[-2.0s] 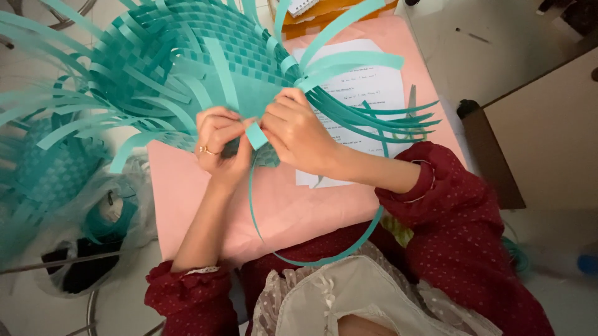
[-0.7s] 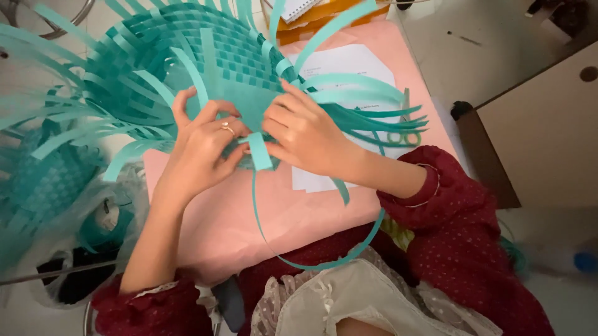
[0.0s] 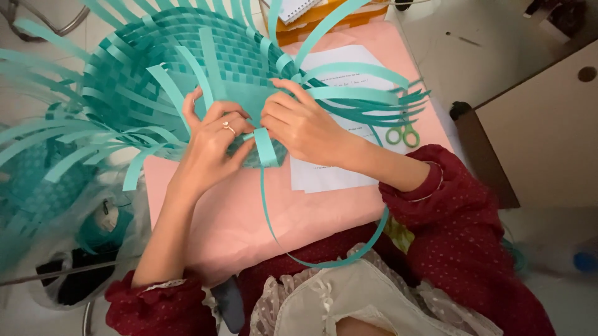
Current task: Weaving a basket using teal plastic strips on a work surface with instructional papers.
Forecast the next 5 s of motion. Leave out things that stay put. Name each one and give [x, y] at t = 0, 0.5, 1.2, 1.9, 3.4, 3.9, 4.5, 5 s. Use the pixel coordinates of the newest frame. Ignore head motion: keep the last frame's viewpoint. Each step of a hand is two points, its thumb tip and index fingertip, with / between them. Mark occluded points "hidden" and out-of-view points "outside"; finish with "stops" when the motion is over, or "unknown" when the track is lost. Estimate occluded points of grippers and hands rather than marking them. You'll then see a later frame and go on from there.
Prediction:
long teal plastic strip: [332, 264] [332, 266] [351, 259] [343, 256] [338, 258] [336, 261] [331, 255] [259, 294]
left hand: [255, 133]/[247, 134] [258, 132]/[250, 139] [259, 133]/[248, 136] [259, 131]/[254, 131] [257, 141]/[281, 115] [236, 123]/[265, 110] [275, 157]/[272, 152] [221, 122]/[209, 97]
right hand: [261, 122]/[269, 126] [254, 128]/[266, 128] [261, 129]/[267, 126] [263, 129]/[274, 125] [293, 159]/[282, 127] [285, 165]/[274, 127] [324, 137]/[319, 114] [242, 158]/[193, 168]

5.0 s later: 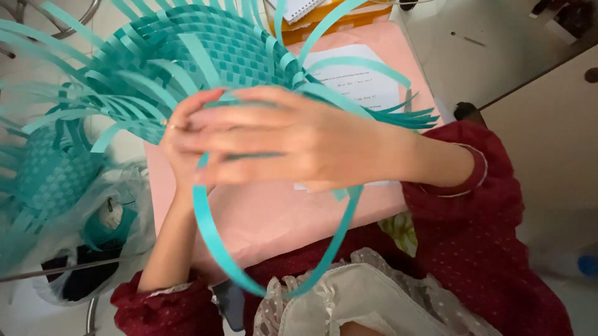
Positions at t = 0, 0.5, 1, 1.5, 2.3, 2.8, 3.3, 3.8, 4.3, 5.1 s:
long teal plastic strip: [266, 293] [256, 225] [262, 113] [285, 243] [315, 78] [336, 89] [388, 105] [499, 106] [400, 229] [487, 184]
left hand: [228, 121]/[215, 97] [298, 121]/[232, 27] [238, 106]/[220, 90] [323, 153]/[325, 139] [213, 104]/[138, 106] [162, 96]/[125, 78] [147, 111]/[115, 98] [278, 106]/[276, 72] [288, 99]/[270, 92] [279, 109]/[268, 96]
right hand: [250, 157]/[201, 166] [322, 69]/[316, 89] [288, 107]/[302, 112] [289, 176]/[277, 164] [356, 69]/[372, 91] [268, 299]/[259, 281] [282, 144]/[262, 75] [380, 65]/[351, 50] [259, 161]/[257, 150] [318, 122]/[327, 122]

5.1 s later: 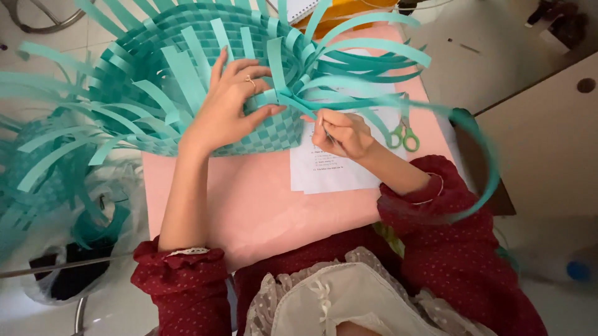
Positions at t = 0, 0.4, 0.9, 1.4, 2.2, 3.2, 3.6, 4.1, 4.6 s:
long teal plastic strip: [488, 191] [447, 221] [465, 211] [459, 211] [432, 128] [435, 160] [408, 151] [406, 153] [226, 135]
left hand: [281, 111]/[269, 98] [283, 114]/[269, 93] [283, 109]/[268, 95] [283, 108]/[268, 96] [274, 103]/[274, 64] [266, 125]/[273, 120] [260, 117]/[246, 102] [246, 139]/[237, 123] [137, 218]/[119, 218]
right hand: [319, 124]/[328, 125] [312, 120]/[319, 122] [318, 123]/[327, 131] [323, 121]/[330, 128] [286, 90]/[306, 98] [330, 120]/[318, 108] [305, 108]/[292, 96] [303, 106]/[291, 95] [314, 262]/[298, 247]

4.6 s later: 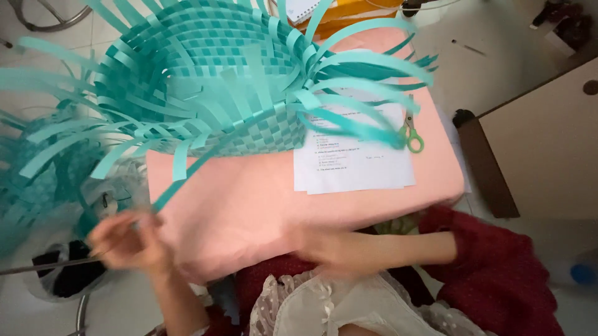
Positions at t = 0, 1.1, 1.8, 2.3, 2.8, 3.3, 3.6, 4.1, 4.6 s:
teal woven basket: [205, 77] [200, 87] [216, 84] [217, 85] [215, 86] [213, 87] [203, 82] stops
long teal plastic strip: [229, 137] [153, 206] [151, 210] [176, 198] [238, 169] [256, 169] [267, 169] [223, 186] [293, 140]
left hand: [140, 219]/[122, 220] [28, 301]/[19, 311] [37, 305]/[20, 321] unknown
right hand: [316, 265]/[300, 250] [308, 138]/[296, 118] [331, 100]/[333, 46] [374, 175]/[391, 190] [253, 160]/[239, 144] [262, 153]/[251, 116] [268, 144]/[246, 113] [305, 121]/[324, 94] [255, 214]/[264, 206]

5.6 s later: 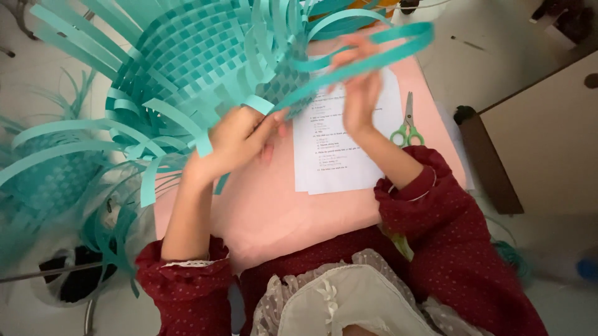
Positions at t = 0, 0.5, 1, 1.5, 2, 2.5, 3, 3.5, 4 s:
teal woven basket: [207, 77] [213, 77] [216, 81] [219, 80] stops
long teal plastic strip: [402, 51] [450, 81] [427, 156] [471, 79] [446, 156] [436, 176] [400, 187] [411, 195] [444, 187]
left hand: [282, 116]/[273, 150] [288, 92]/[275, 60] [282, 90]/[277, 62] [271, 93]/[290, 50] [280, 76]/[287, 38] [286, 68]/[284, 47] [280, 64]/[279, 54] [294, 66]/[282, 58] [299, 65]/[308, 69]
right hand: [358, 74]/[336, 75] [353, 69]/[327, 67] [313, 93]/[301, 77] [320, 75]/[321, 70] [330, 62]/[326, 60] [330, 70]/[326, 77] [323, 67]/[316, 73] [328, 69]/[326, 74] [320, 85]/[322, 84]

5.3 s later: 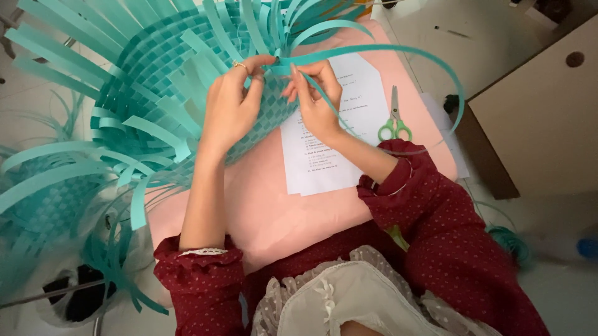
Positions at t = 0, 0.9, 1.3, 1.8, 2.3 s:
long teal plastic strip: [461, 98] [460, 135] [464, 91] [451, 103] [448, 101]
left hand: [255, 77]/[275, 65] [269, 96]/[278, 66] [266, 95]/[277, 64] [263, 90]/[276, 67] [258, 101]/[273, 71]
right hand: [294, 74]/[297, 79] [283, 74]/[306, 88] [285, 73]/[303, 80] [286, 84]/[292, 73] [290, 79]/[301, 79]

